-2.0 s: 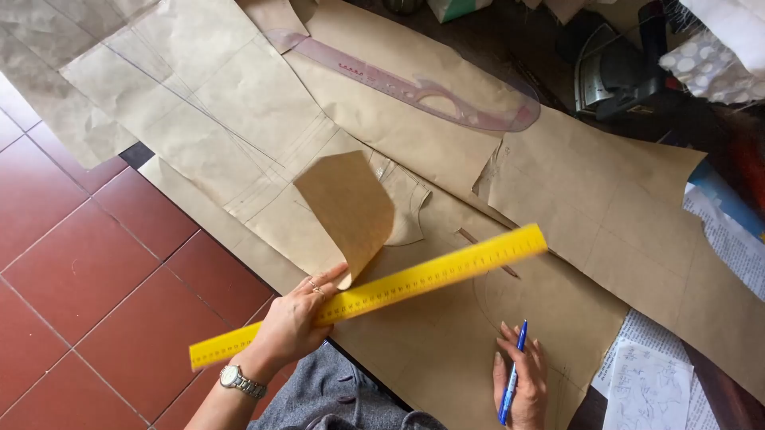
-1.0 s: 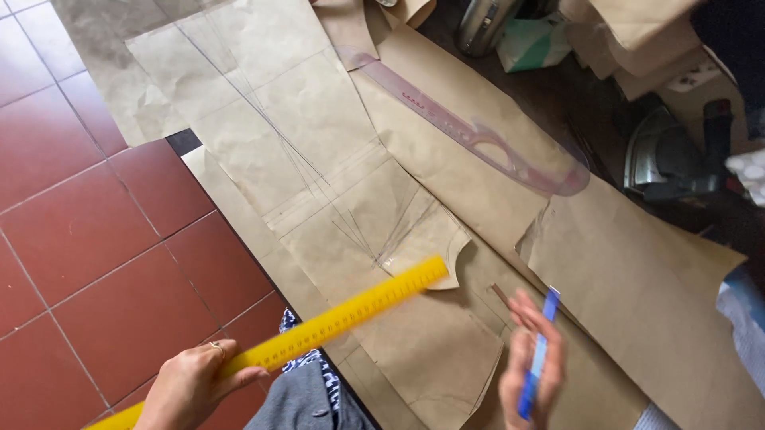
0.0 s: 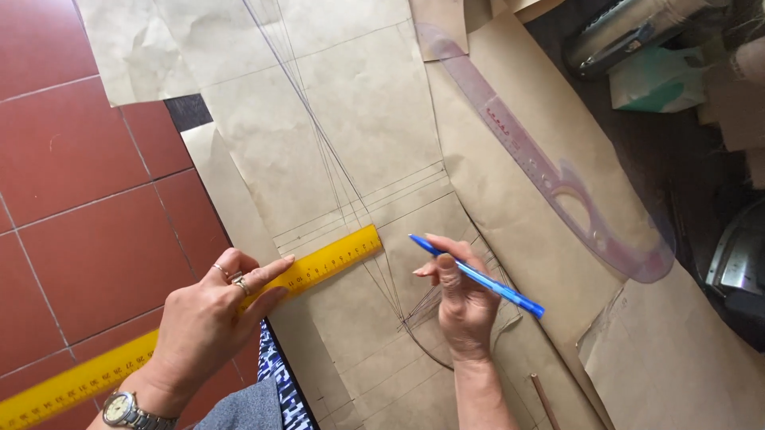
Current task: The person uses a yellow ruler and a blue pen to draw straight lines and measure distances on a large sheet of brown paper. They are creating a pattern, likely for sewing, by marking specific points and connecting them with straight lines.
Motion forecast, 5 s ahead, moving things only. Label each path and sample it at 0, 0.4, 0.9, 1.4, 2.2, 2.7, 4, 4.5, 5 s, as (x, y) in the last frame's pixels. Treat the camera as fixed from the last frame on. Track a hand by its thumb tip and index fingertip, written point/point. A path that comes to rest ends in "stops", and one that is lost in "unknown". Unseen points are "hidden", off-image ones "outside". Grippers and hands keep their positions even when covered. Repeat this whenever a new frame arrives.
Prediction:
yellow ruler: (149, 350) (164, 338) (163, 340) (157, 343) stops
blue pen: (477, 276) (450, 263) (455, 269) stops
right hand: (443, 259)/(429, 242) (412, 250)/(405, 247) (417, 254)/(407, 252) (418, 252)/(408, 251) (414, 253)/(408, 249) (413, 253)/(407, 244) (411, 261)/(404, 258) stops

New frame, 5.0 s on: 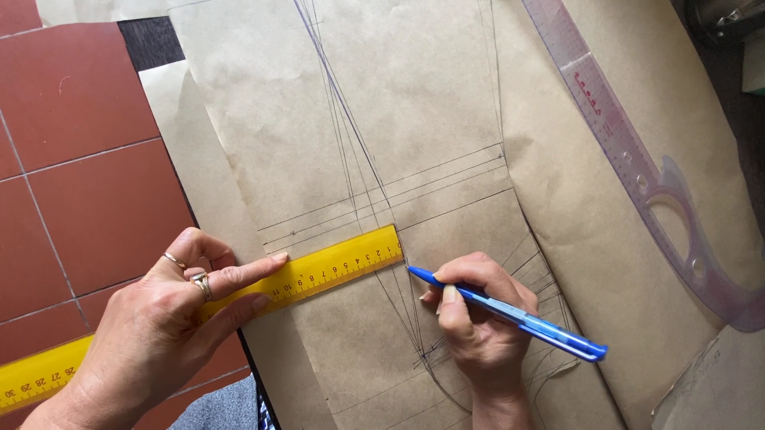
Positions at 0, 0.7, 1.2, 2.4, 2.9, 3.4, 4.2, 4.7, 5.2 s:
yellow ruler: (86, 361) (83, 361) (83, 360) (17, 310) (49, 297) (51, 305) (20, 339) (83, 325) (79, 327)
blue pen: (506, 311) (475, 315) (475, 316) (566, 274) (483, 231) (540, 243) (608, 272) (509, 275) (521, 267)
left hand: (254, 306)/(279, 260) (254, 303)/(279, 259) (254, 305)/(279, 260) (215, 236)/(228, 192) (233, 247)/(255, 203) (228, 240)/(243, 197) (208, 256)/(217, 211) (252, 273)/(276, 231) (249, 272)/(271, 232)
right hand: (443, 285)/(435, 283) (416, 291)/(410, 287) (415, 292)/(409, 287) (502, 246)/(504, 231) (433, 209)/(421, 210) (492, 216)/(484, 204) (551, 239)/(545, 227) (461, 250)/(455, 245) (481, 243)/(470, 237)

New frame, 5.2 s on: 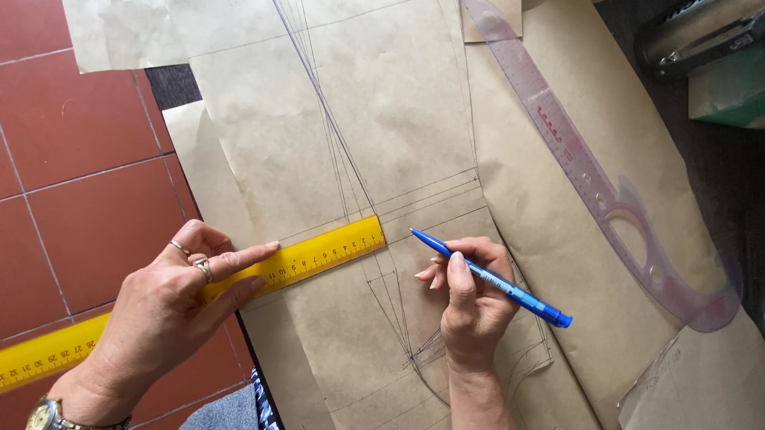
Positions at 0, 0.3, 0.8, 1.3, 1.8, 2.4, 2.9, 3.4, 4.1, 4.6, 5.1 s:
yellow ruler: (103, 337) (72, 364) (7, 226) (135, 4) (204, 19) (357, 144) (368, 169) (392, 275) (389, 286) (376, 291) (376, 297)
blue pen: (490, 277) (490, 277) (473, 264) (489, 289) (356, 373) outside outside outside outside stops
left hand: (251, 286)/(272, 249) (237, 295)/(245, 251) (233, 213)/(250, 177) (286, 160)/(287, 128) (226, 166)/(279, 148) (316, 78)/(324, 63) (334, 121)/(335, 105) (384, 226)/(393, 215) (382, 234)/(390, 228) (368, 239)/(378, 234) (369, 249)/(372, 243)
right hand: (455, 256)/(446, 252) (464, 253)/(450, 241) (457, 242)/(448, 223) (485, 259)/(463, 237) (371, 321)/(361, 333) outside outside outside outside outside outside

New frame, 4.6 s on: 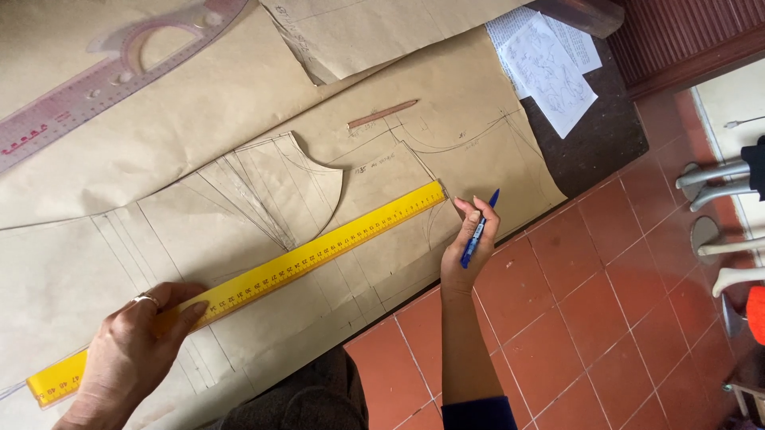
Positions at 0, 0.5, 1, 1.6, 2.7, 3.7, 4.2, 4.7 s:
yellow ruler: (253, 285) (257, 287) (263, 284) (265, 282) stops
blue pen: (480, 228) (478, 228) (477, 228) (469, 237) (363, 287) stops
left hand: (199, 306)/(200, 291) (207, 306)/(207, 297) (209, 307)/(210, 296) stops
right hand: (476, 215)/(474, 202) (475, 216)/(472, 201) (471, 216)/(470, 204) (462, 225)/(463, 200) (336, 281)/(332, 279) stops

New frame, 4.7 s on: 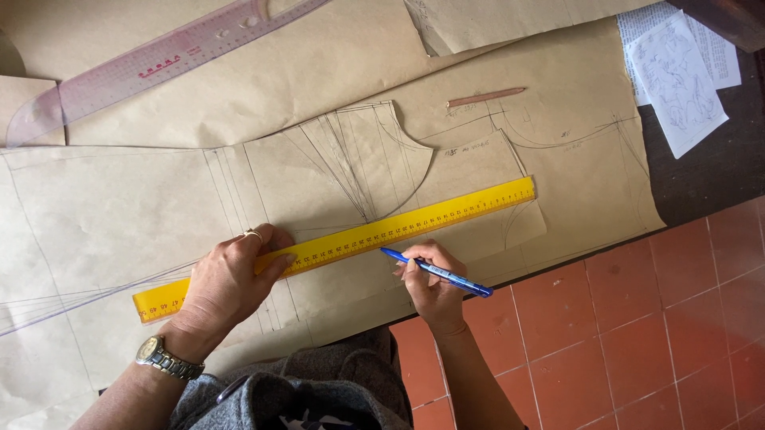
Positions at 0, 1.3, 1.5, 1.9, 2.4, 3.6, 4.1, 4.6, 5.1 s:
yellow ruler: (342, 244) (324, 244) (197, 271) (163, 303) (166, 301) (168, 296) (171, 296) (173, 295) (126, 351)
blue pen: (436, 271) (456, 270) (506, 275) (483, 274) (478, 275) (449, 279) (376, 288) (375, 287) (366, 284)
left hand: (290, 260)/(279, 253) (270, 263)/(270, 246) (116, 301)/(105, 288) (69, 332)/(46, 332) (72, 327)/(43, 328) (82, 318)/(58, 321) (80, 318)/(57, 322) (81, 319)/(55, 321) (124, 339)/(110, 333)
right hand: (409, 261)/(404, 258) (430, 256)/(423, 252) (489, 260)/(479, 248) (464, 257)/(457, 246) (459, 259)/(451, 250) (424, 263)/(418, 255) (346, 282)/(344, 274) (345, 281)/(342, 275) (351, 273)/(341, 265)

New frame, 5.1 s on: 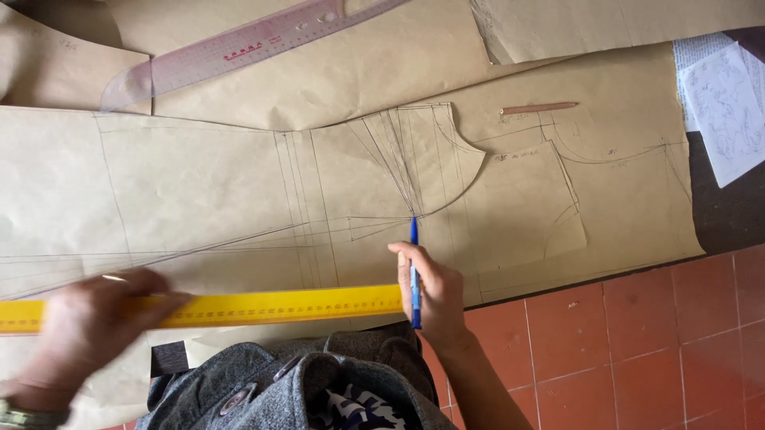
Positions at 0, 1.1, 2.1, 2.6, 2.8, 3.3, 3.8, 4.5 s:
yellow ruler: (179, 312) (131, 311) (131, 306) (132, 304) (132, 305) (132, 304) (140, 293) (144, 287)
blue pen: (415, 272) (458, 262) stops
left hand: (180, 301)/(166, 293) (239, 280)/(245, 258) (242, 278)/(244, 260) (242, 279)/(244, 259) (242, 279)/(244, 259) (242, 279)/(243, 261) (238, 270)/(241, 250) (240, 267)/(242, 250)
right hand: (402, 260)/(391, 252) (459, 250)/(432, 239) stops

